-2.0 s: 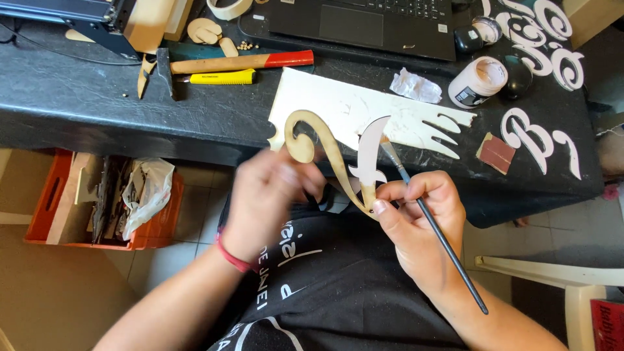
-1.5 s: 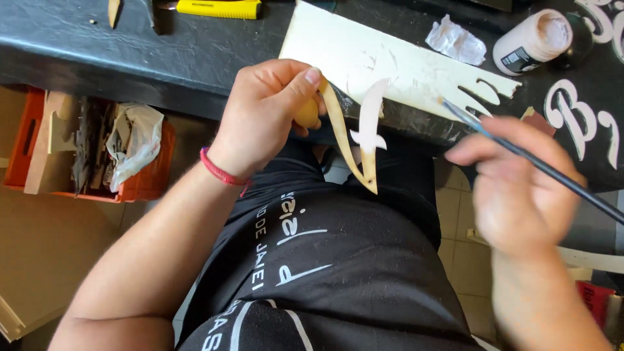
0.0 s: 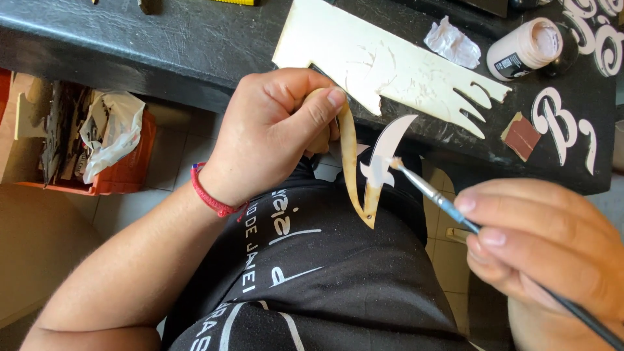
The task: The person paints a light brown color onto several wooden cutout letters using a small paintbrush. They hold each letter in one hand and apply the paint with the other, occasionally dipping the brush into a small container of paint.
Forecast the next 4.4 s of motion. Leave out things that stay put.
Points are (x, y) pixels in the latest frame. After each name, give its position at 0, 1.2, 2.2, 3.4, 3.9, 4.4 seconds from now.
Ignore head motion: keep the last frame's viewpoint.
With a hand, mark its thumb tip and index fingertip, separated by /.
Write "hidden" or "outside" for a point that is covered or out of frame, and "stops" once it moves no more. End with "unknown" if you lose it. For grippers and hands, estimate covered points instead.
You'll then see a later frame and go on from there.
wooden cutout letter V: (359, 161) (383, 60) (380, 52) stops
small black-handled paintbrush: (507, 249) (505, 50) (497, 36) (490, 46) (495, 53) (491, 51)
left hand: (342, 91)/(336, 122) (359, 65)/(354, 34) stops
right hand: (474, 245)/(489, 233) (452, 44)/(459, 46) (437, 45)/(446, 45) (434, 49)/(443, 47) (439, 56)/(447, 56) (438, 51)/(446, 53)

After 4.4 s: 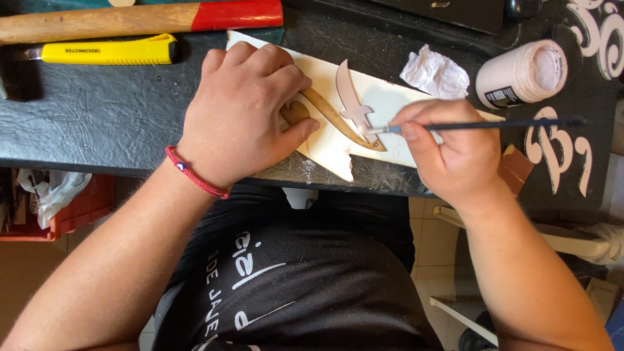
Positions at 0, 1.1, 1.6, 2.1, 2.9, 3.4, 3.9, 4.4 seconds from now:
small black-handled paintbrush: (474, 126) (495, 148) (497, 162) (491, 159) (489, 155) (499, 151) (497, 137) (492, 133)
right hand: (409, 118)/(418, 120) (428, 140)/(437, 140) (428, 152)/(434, 150) (422, 149)/(429, 145) (421, 149)/(428, 145) (441, 148)/(446, 140) (438, 129)/(446, 123) (429, 128)/(435, 124)

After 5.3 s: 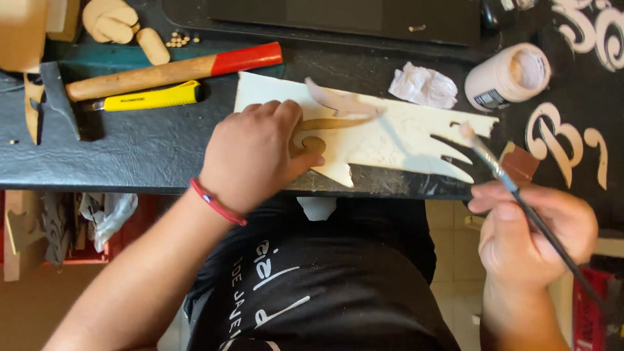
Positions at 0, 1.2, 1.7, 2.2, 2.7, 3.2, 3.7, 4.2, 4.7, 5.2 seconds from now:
wooden cutout letter V: (330, 121) (363, 143) (358, 142) (359, 139) (374, 136) stops
small black-handled paintbrush: (528, 212) (457, 179) (464, 149) (471, 147) (469, 167) (484, 136) (453, 170) (491, 126) (497, 131) (501, 142)
left hand: (319, 161)/(292, 129) (350, 190)/(349, 175) (345, 182)/(335, 180) (351, 178)/(341, 170) (368, 174)/(358, 165) (364, 175)/(357, 164) stops
right hand: (509, 208)/(525, 192) (405, 155)/(414, 151) (419, 141)/(427, 144) (410, 135)/(422, 137) (408, 144)/(419, 142) (417, 129)/(429, 128) (395, 154)/(403, 157) (427, 119)/(437, 121) (437, 111)/(448, 113) (428, 133)/(436, 135)

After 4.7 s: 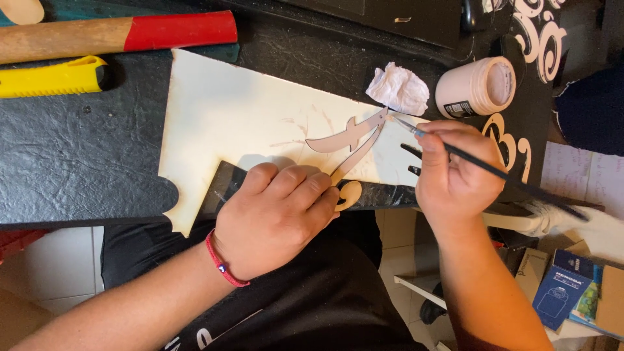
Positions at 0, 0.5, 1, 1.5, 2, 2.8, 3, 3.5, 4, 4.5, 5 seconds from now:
wooden cutout letter V: (352, 156) (352, 155) (351, 155) (352, 155) (360, 162) (354, 162) (352, 161) (349, 162) (350, 165) (356, 165) (357, 192)
small black-handled paintbrush: (486, 166) (489, 178) (499, 161) (514, 215) (497, 223) (449, 162) (450, 175) (466, 201) (459, 186) (521, 221) (549, 276)
left hand: (339, 201)/(331, 188) (338, 200)/(332, 188) (339, 200)/(331, 189) (342, 203)/(332, 191) (345, 214)/(336, 197) (341, 210)/(328, 198) (339, 208)/(326, 198) (337, 205)/(325, 200) (329, 200)/(324, 206) (336, 213)/(340, 205) (311, 213)/(308, 207)
right hand: (425, 134)/(434, 136) (412, 156)/(420, 159) (436, 124)/(449, 130) (471, 198)/(481, 191) (426, 188)/(435, 186) (391, 162)/(399, 166) (383, 162)/(392, 162) (382, 181)/(390, 184) (394, 176)/(399, 176) (530, 220)/(533, 212) (583, 302)/(560, 275)

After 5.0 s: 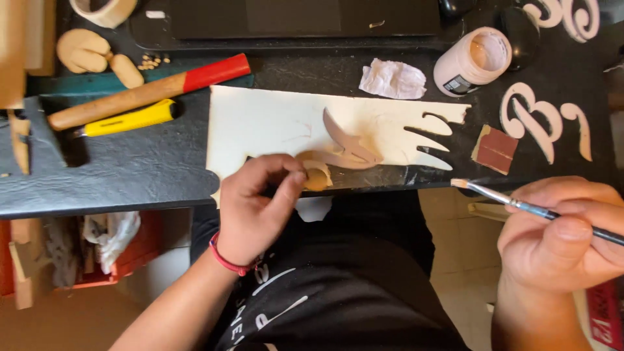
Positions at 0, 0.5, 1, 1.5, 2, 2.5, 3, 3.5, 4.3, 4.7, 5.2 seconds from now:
wooden cutout letter V: (336, 156) (324, 224) (331, 293) (364, 297) (365, 319) (364, 319) (371, 327) (346, 273) (325, 168) (324, 154) (347, 183)
small black-handled paintbrush: (546, 214) (592, 201) (466, 259) (539, 270) (518, 275) (507, 283) (508, 291) outside (573, 42) (596, 39) (546, 135)
left hand: (301, 176)/(299, 172) (283, 169)/(291, 161) (357, 242)/(327, 232) (308, 272)/(336, 279) outside/(367, 325) (325, 341)/(371, 310) (337, 350)/(375, 321) (334, 306)/(362, 269) (317, 192)/(337, 181) (315, 178)/(337, 174) (329, 204)/(358, 197)
right hand: (575, 228)/(569, 215) (541, 204)/(548, 183) (370, 244)/(409, 233) (421, 250)/(468, 241) (414, 266)/(468, 257) (409, 275)/(464, 270) (405, 279)/(459, 274) outside (525, 42)/(529, 39) (545, 37)/(547, 37) (550, 143)/(573, 125)

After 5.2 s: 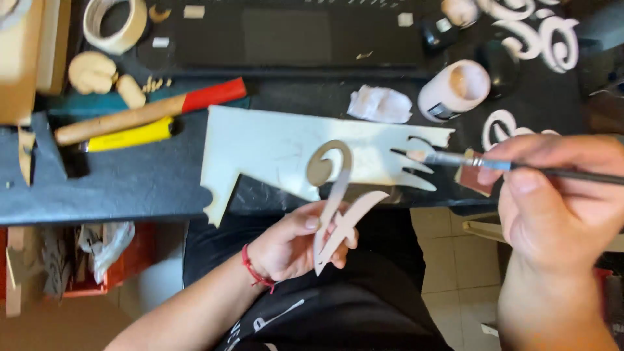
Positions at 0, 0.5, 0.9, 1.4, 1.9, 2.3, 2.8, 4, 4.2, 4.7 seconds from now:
wooden cutout letter V: (336, 203) (342, 227) (345, 238) (344, 245) (339, 248) (341, 245) (345, 249) (340, 237) (343, 245) (355, 259)
small black-handled paintbrush: (517, 167) (458, 214) (459, 248) (468, 255) (470, 282) (400, 330) (437, 311) outside outside outside
left hand: (318, 223)/(347, 217) (318, 249)/(351, 247) (320, 263)/(356, 259) (317, 271)/(353, 265) (311, 275)/(350, 269) (313, 273)/(355, 264) (316, 276)/(358, 267) (318, 255)/(344, 253) (321, 265)/(344, 265) (332, 278)/(364, 279)
right hand: (520, 174)/(540, 159) (421, 213)/(440, 202) (419, 241)/(438, 232) (433, 244)/(456, 243) (443, 270)/(468, 282) (377, 329)/(390, 330) (407, 301)/(430, 311) outside outside outside

